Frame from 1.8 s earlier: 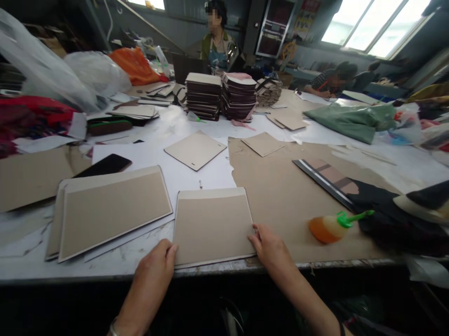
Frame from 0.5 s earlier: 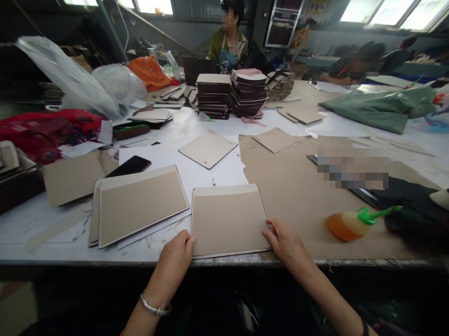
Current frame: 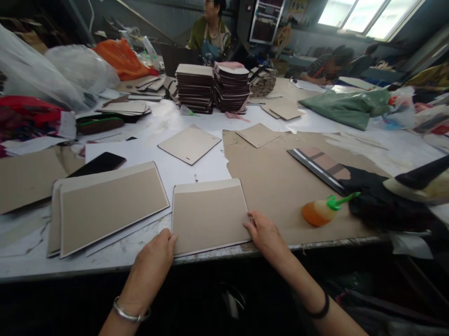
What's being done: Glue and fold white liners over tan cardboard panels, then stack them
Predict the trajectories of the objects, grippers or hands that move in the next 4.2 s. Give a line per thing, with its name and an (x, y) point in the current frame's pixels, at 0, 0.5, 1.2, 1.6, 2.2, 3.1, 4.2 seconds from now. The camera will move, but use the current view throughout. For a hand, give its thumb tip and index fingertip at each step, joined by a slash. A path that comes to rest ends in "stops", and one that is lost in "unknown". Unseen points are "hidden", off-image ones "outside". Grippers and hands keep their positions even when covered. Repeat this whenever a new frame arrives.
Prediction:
left hand: (172, 237)/(171, 246) (173, 237)/(172, 245) (178, 251)/(170, 253) (180, 251)/(173, 254) (175, 253)/(173, 253) (172, 252)/(173, 252) (172, 252)/(181, 237)

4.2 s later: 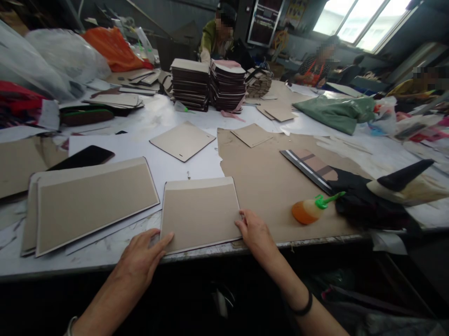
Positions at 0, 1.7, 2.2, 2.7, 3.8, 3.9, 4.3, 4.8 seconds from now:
tan cardboard panel with white liner: (201, 215) (200, 215) (201, 209) (200, 211) (192, 210) (195, 210) (201, 210) (202, 214)
right hand: (239, 222)/(238, 214) (242, 224)/(237, 217) (244, 227)/(237, 216) (242, 226)/(236, 219) (205, 214)/(213, 184) (199, 216)/(203, 191) (219, 200)/(219, 187) (236, 204)/(235, 194)

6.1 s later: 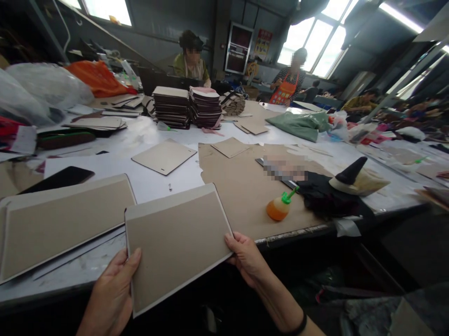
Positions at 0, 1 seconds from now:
right hand: (225, 235)/(222, 239) (229, 223)/(217, 227)

